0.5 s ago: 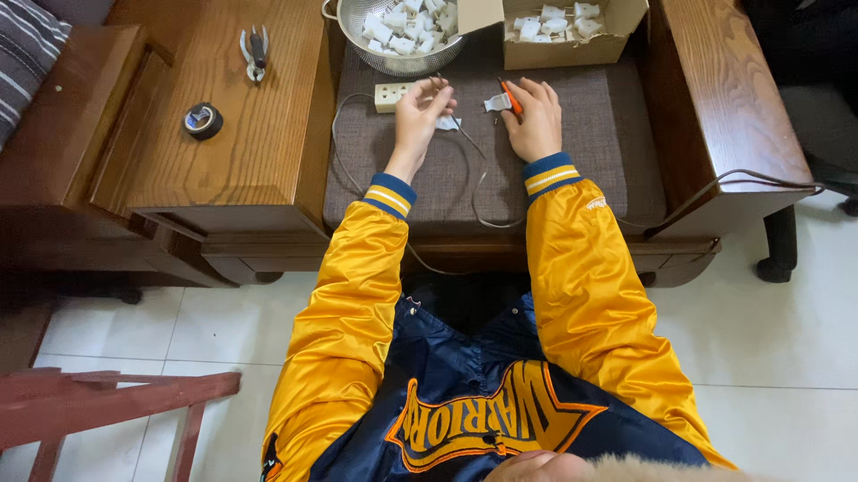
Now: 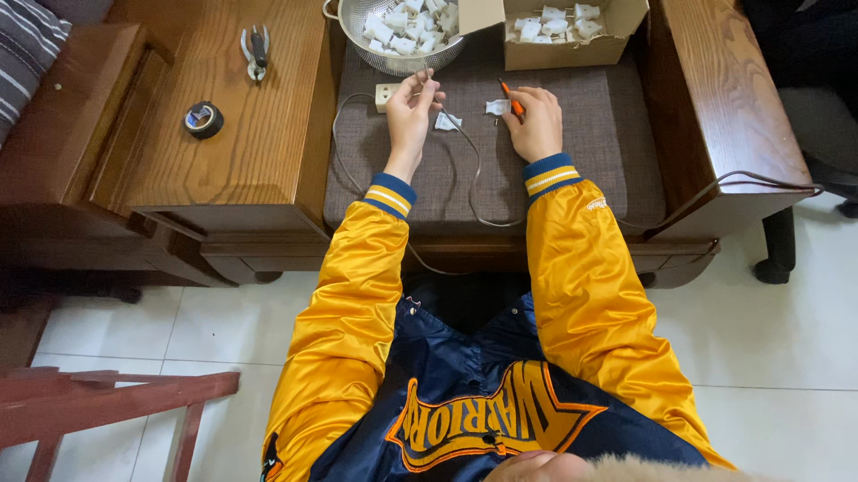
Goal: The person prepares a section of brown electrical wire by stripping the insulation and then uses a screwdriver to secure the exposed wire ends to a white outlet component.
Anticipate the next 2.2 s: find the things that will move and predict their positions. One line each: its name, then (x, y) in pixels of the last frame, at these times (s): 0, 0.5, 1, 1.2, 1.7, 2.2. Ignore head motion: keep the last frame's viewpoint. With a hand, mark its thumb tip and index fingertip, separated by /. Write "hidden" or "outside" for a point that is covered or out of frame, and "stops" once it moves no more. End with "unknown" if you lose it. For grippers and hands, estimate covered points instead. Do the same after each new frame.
left hand: (434, 81)/(433, 69) (443, 88)/(440, 65) (455, 94)/(453, 76) (451, 89)/(449, 72) (434, 79)/(432, 61) (451, 92)/(449, 74)
right hand: (506, 113)/(509, 92) (508, 117)/(511, 97) (512, 115)/(508, 94) (514, 105)/(516, 86) (532, 100)/(518, 110) (484, 187)/(484, 203)

